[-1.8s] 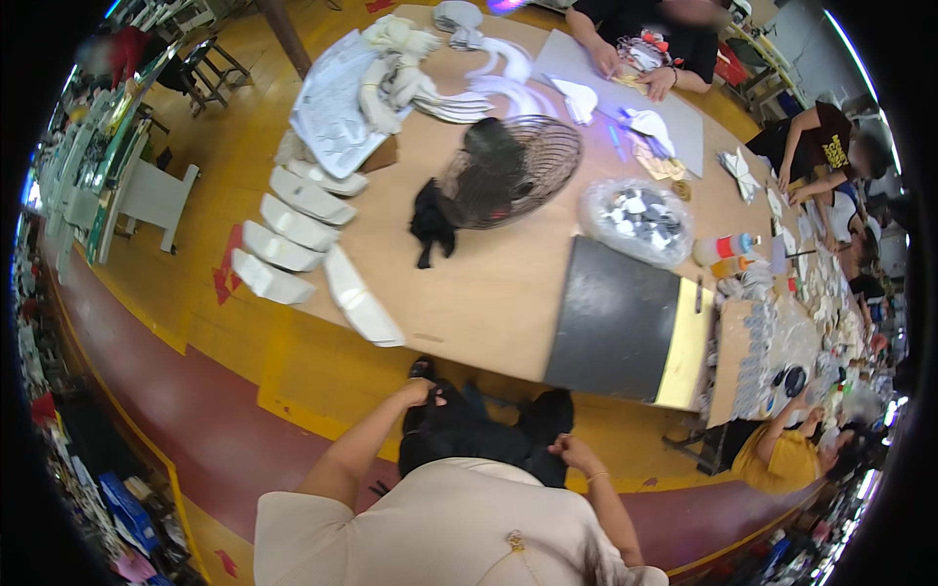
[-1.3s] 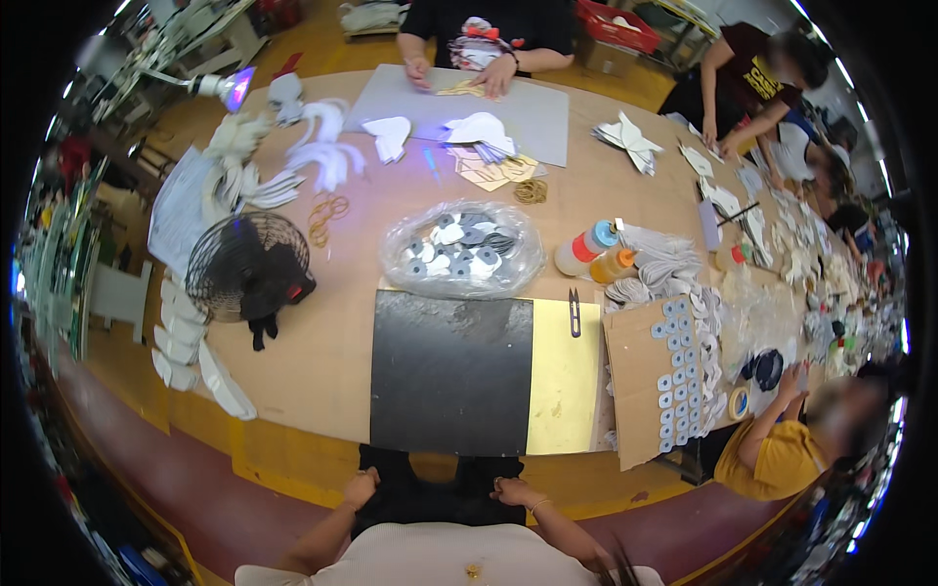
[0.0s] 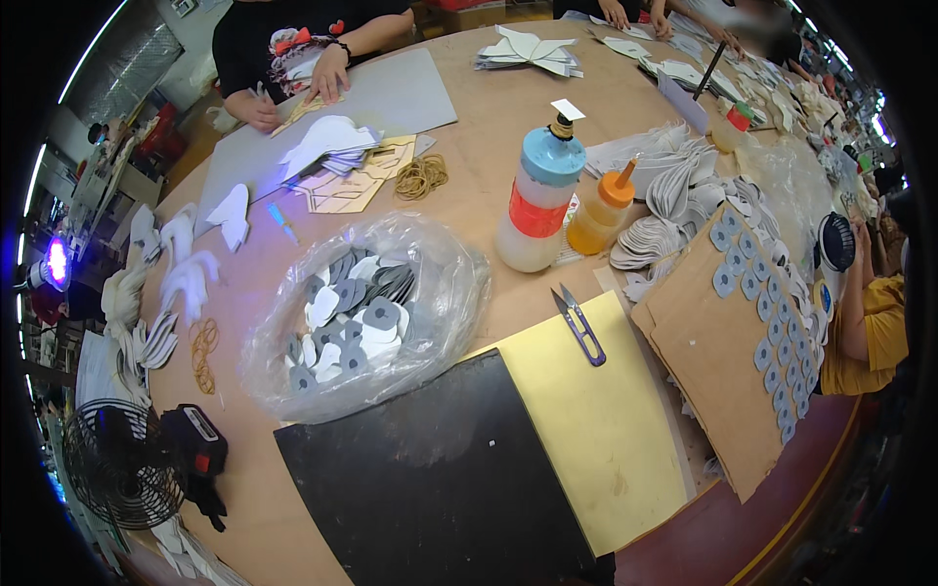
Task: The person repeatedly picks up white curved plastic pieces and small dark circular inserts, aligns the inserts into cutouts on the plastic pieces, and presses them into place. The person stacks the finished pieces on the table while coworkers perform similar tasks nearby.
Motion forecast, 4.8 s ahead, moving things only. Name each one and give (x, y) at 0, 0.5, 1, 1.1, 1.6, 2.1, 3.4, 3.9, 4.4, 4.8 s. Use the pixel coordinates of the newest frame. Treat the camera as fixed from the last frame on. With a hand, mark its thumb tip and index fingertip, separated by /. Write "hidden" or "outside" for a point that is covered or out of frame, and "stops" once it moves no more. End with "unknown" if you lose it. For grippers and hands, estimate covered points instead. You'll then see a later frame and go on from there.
left hand: (413, 564)/(413, 565) (412, 539)/(412, 542) (411, 535)/(410, 536) (412, 536)/(409, 537) (410, 556)/(405, 546) outside unknown
right hand: (495, 563)/(502, 552) (505, 530)/(508, 517) (507, 526)/(505, 512) (507, 526)/(505, 512) (492, 516)/(483, 500) (546, 515)/(549, 489) unknown

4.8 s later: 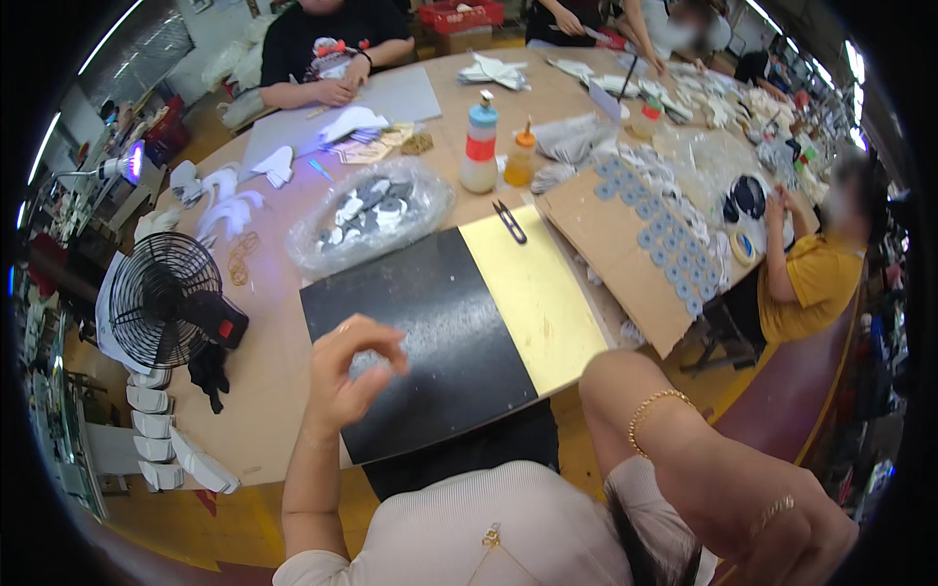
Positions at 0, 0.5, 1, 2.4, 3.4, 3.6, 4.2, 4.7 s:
stack of white curved pieces: (575, 138) (575, 138) (575, 138) (575, 138) (589, 121) (585, 132) (599, 114) (642, 16)
left hand: (390, 352)/(402, 339) (446, 311)/(446, 320) (463, 313)/(462, 322) (439, 324)/(439, 332) (437, 319)/(439, 327) (440, 316)/(441, 325) (431, 319)/(434, 328) (440, 314)/(442, 322)

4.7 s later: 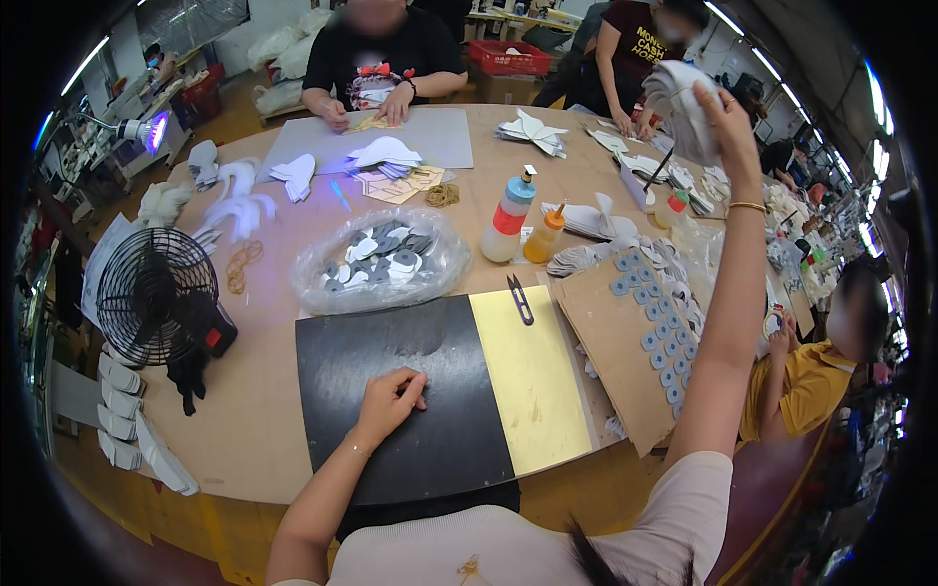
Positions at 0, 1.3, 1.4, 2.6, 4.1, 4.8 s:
stack of white curved pieces: (683, 110) (365, 442) (364, 439) (376, 440) (334, 419) (343, 415)
rubber band: hidden hidden hidden (393, 440) hidden (397, 486)
left hand: (424, 377)/(424, 384) (364, 430)/(358, 409) (360, 430)/(354, 408) (377, 449)/(389, 439) (346, 427)/(348, 400) (314, 391)/(342, 376)
right hand: (695, 84)/(692, 91) (435, 444)/(428, 399) (439, 445)/(429, 400) (408, 433)/(410, 404) (452, 414)/(456, 420) (426, 522)/(429, 525)

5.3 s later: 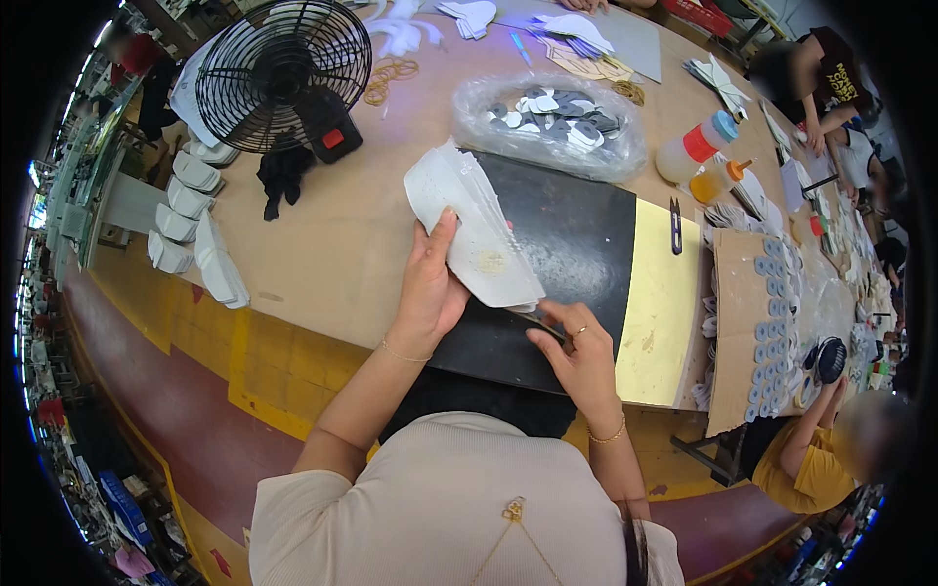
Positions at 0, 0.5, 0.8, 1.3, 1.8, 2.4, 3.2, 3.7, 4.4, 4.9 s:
stack of white curved pieces: (472, 229) (504, 267) (505, 290) (492, 238) (490, 239) (500, 235) (484, 238) (488, 241) (488, 237) (489, 245)
rubber band: (533, 321) (624, 285) (663, 268) stops
left hand: (440, 208)/(461, 189) (495, 250)/(501, 224) (516, 287)/(506, 268) (471, 198)/(461, 184) (430, 239)/(426, 218) (446, 246)/(446, 214) (432, 246)/(426, 209) (434, 238)/(427, 208) (441, 247)/(429, 205) (415, 244)/(404, 211)
right hand: (541, 327)/(547, 309) (650, 280)/(658, 257) (643, 291)/(656, 267) (564, 301)/(566, 280) (477, 263)/(475, 252) (468, 250)/(469, 243) (499, 227)/(499, 231) (459, 263)/(462, 254) (465, 266)/(458, 249) (514, 259)/(501, 239)

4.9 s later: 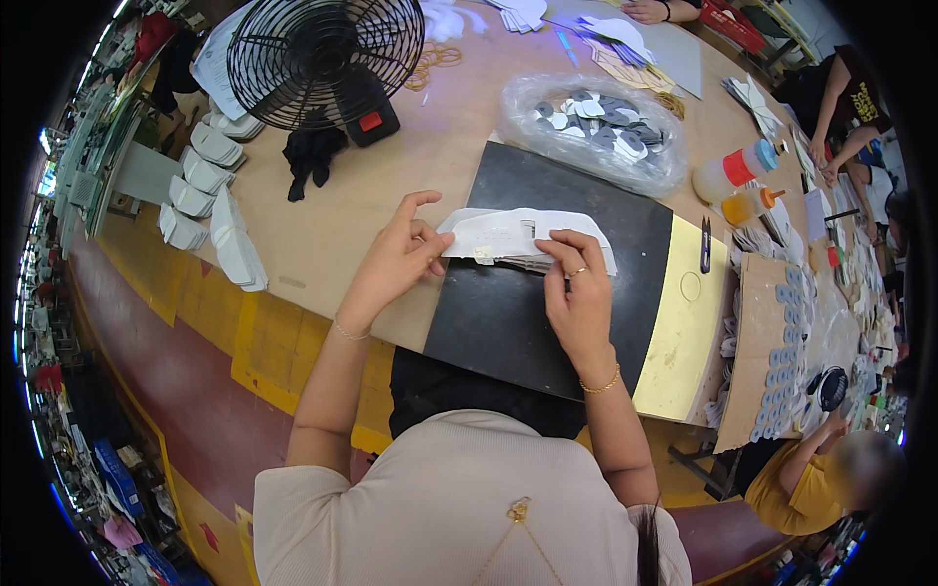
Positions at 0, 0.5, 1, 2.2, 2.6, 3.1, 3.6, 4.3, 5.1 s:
stack of white curved pieces: (531, 249) (542, 256) (531, 245) (529, 250) (539, 210) (545, 180) (547, 178) (528, 178) (528, 178)
white curved piece: (506, 234) (536, 232) (709, 242) hidden hidden hidden hidden hidden hidden
small round insert: hidden hidden hidden hidden hidden hidden hidden (760, 292) (634, 278)
left hand: (452, 240)/(440, 204) (505, 227)/(502, 200) (478, 199)/(484, 197) (512, 255)/(500, 208) (517, 219)/(508, 186) (504, 175)/(502, 146) (503, 169)/(502, 156) (539, 324)/(540, 306) (516, 349)/(524, 340)
right hand: (553, 265)/(542, 243) (585, 227)/(590, 200) (705, 226)/(717, 185) (701, 305)/(690, 284) (736, 344)/(724, 323) (722, 360)/(715, 346) (750, 315)/(757, 315) (749, 289)/(758, 299) (644, 282)/(648, 270)

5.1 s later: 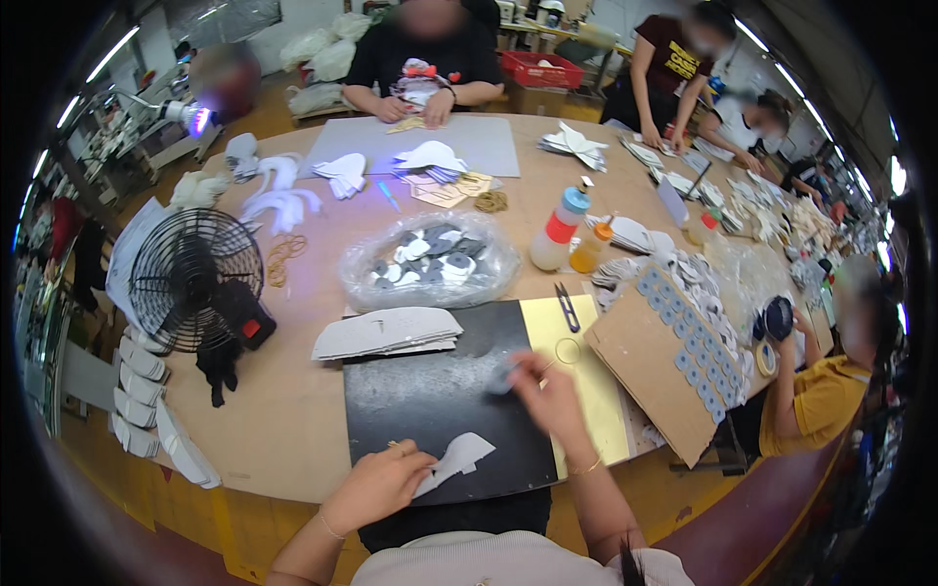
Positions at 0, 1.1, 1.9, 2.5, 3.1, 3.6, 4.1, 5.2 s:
white curved piece with cutout: (453, 461) (457, 487) (463, 476) (441, 453) (445, 448) stops
small round insert: (503, 377) (436, 438) stops
left hand: (430, 476)/(435, 465) (431, 492)/(424, 485) (435, 481)/(428, 478) (419, 460)/(416, 451) (433, 459)/(418, 445) stops
right hand: (518, 373)/(517, 360) (488, 474)/(492, 470) (490, 473)/(490, 464) (477, 449)/(468, 442) (461, 456)/(469, 446) stops

